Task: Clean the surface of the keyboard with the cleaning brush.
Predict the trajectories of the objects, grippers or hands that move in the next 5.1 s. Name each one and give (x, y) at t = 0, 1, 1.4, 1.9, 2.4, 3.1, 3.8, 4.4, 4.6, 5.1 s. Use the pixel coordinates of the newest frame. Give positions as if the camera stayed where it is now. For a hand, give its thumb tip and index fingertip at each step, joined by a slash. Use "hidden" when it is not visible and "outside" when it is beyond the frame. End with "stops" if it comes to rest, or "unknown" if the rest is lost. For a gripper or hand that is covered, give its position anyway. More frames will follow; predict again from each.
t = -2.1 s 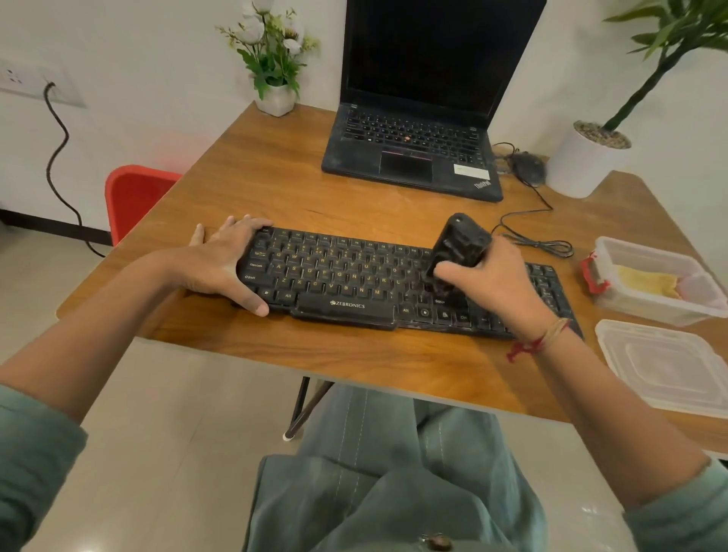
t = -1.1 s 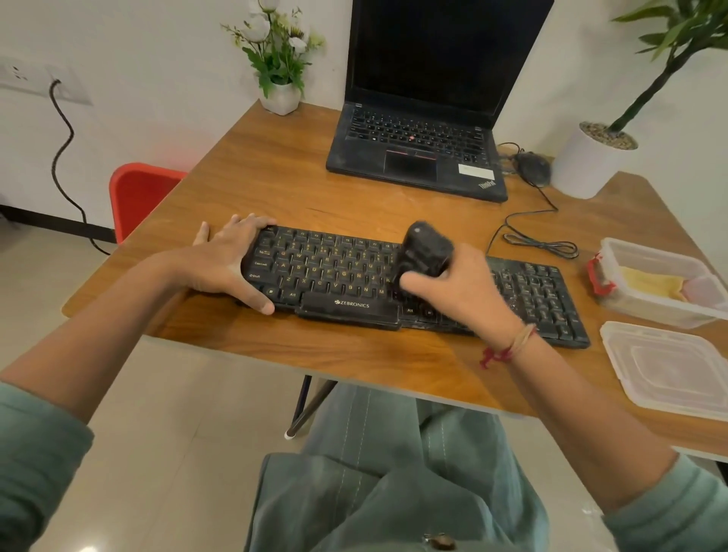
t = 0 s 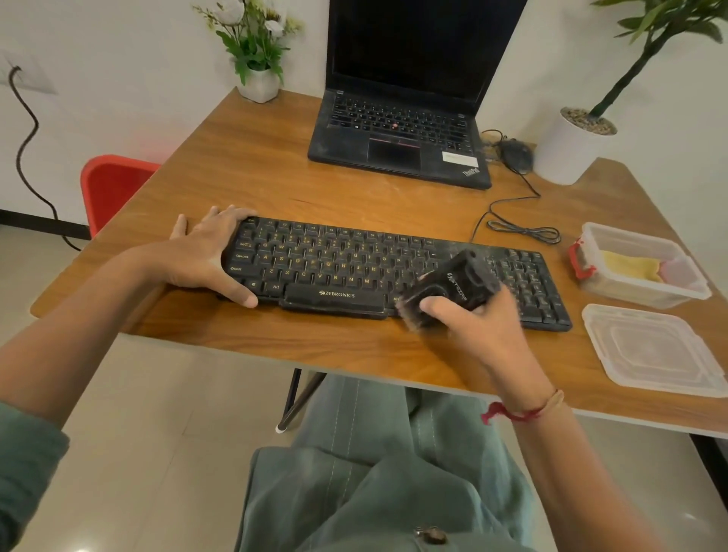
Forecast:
black cleaning brush: (448, 289) (436, 287) (418, 290) (418, 274) (428, 265) (505, 237) (461, 245) (458, 227) (472, 209) (468, 209)
right hand: (421, 298)/(439, 299) (413, 309)/(411, 292) (398, 311)/(387, 289) (403, 298)/(394, 278) (413, 289)/(409, 271) (484, 264)/(496, 249) (445, 268)/(445, 246) (444, 248)/(447, 228) (453, 225)/(467, 210) (454, 227)/(460, 212)

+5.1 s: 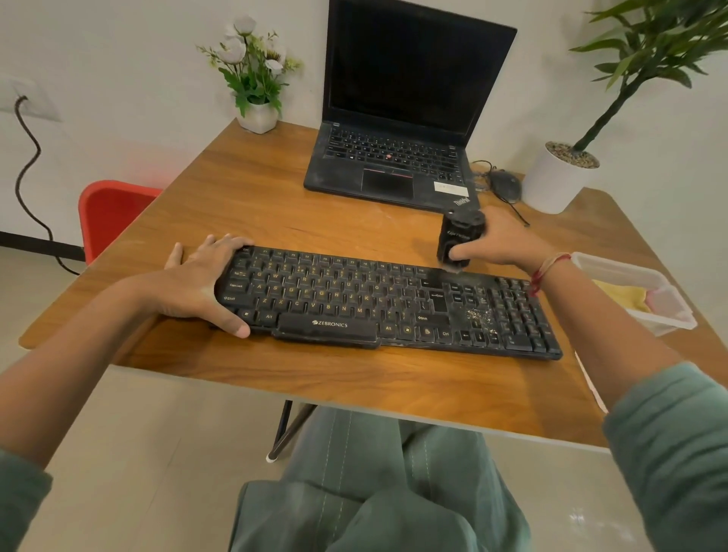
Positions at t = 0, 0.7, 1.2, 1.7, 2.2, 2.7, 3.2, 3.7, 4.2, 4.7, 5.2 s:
black cleaning brush: (458, 239) (464, 248) (487, 246) (484, 252) (492, 255) (503, 240) (438, 249) (449, 242) (451, 240) (494, 242) (501, 262)
right hand: (445, 256)/(451, 242) (451, 266)/(458, 248) (472, 263)/(482, 252) (469, 272)/(477, 258) (479, 272)/(490, 260) (487, 258)/(512, 257) (424, 264)/(440, 258) (430, 254)/(445, 243) (436, 253)/(445, 235) (483, 261)/(491, 246) (483, 282)/(498, 272)

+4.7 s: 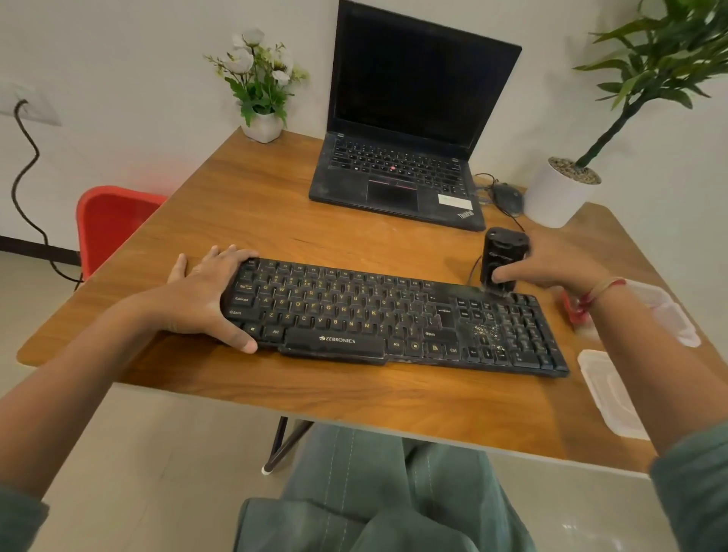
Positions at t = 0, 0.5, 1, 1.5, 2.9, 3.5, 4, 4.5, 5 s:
black cleaning brush: (502, 258) (509, 278) (503, 281) (484, 305) (520, 322) (509, 329) (519, 301) (495, 274) (487, 287)
right hand: (491, 278)/(498, 262) (491, 298)/(506, 289) (492, 302)/(498, 290) (472, 332)/(478, 316) (504, 343)/(511, 327) (489, 346)/(503, 338) (494, 315)/(518, 317) (472, 281)/(485, 280) (468, 300)/(477, 289)

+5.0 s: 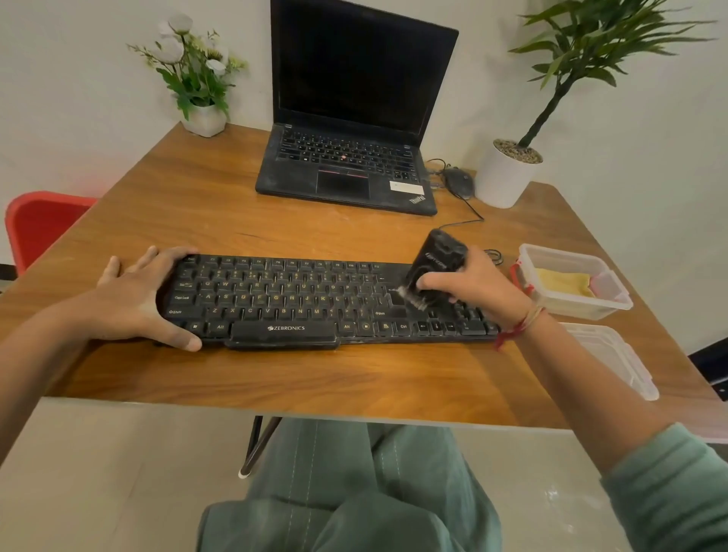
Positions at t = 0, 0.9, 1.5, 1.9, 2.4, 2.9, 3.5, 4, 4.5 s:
black cleaning brush: (432, 267) (416, 262) (464, 263) (486, 244) (469, 243) (463, 247) (480, 246) (477, 239) (471, 259)
right hand: (414, 281)/(425, 270) (404, 278)/(424, 277) (448, 280)/(464, 279) (467, 258)/(478, 251) (453, 259)/(465, 248) (450, 266)/(460, 255) (464, 261)/(477, 256) (462, 257)/(471, 243) (463, 282)/(473, 271)

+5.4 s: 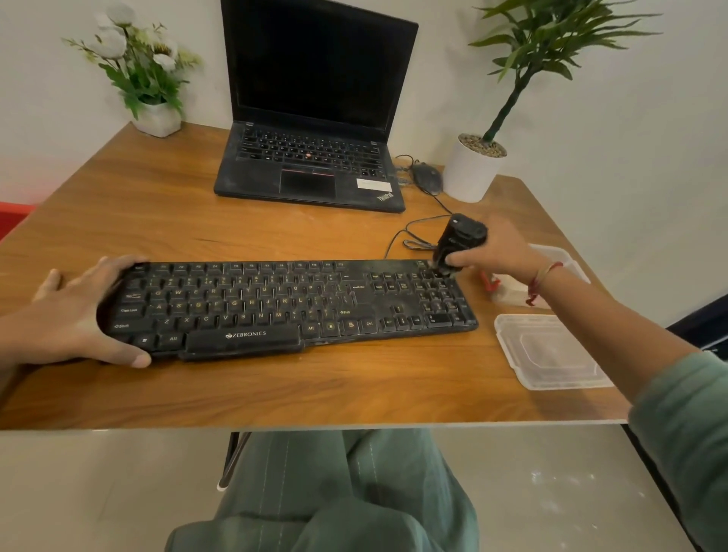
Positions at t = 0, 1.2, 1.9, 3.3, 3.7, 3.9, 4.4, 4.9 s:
black cleaning brush: (457, 242) (450, 269) (463, 277) hidden hidden hidden (435, 294) (375, 299)
right hand: (446, 261)/(456, 250) (438, 294)/(443, 280) (448, 298)/(460, 287) unknown

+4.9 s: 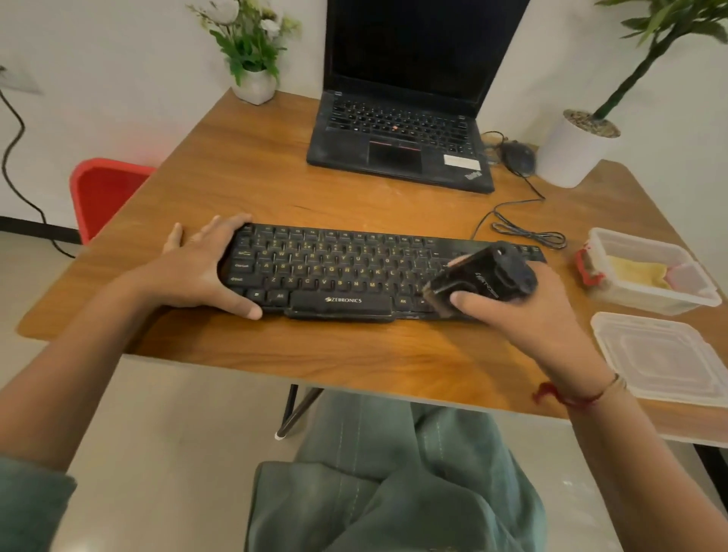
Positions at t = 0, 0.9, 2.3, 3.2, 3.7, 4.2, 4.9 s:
black cleaning brush: (480, 280) (428, 299) (426, 325) (329, 312) (316, 307) (382, 288) (331, 263)
left hand: (256, 317)/(255, 216) (240, 322)/(252, 215) (245, 323)/(246, 205) (246, 321)/(250, 205) stops
right hand: (451, 293)/(459, 278) (410, 324)/(399, 301) (409, 343)/(389, 305) (312, 334)/(297, 307) (300, 329)/(311, 322) (357, 313)/(373, 298) (306, 293)/(315, 272)

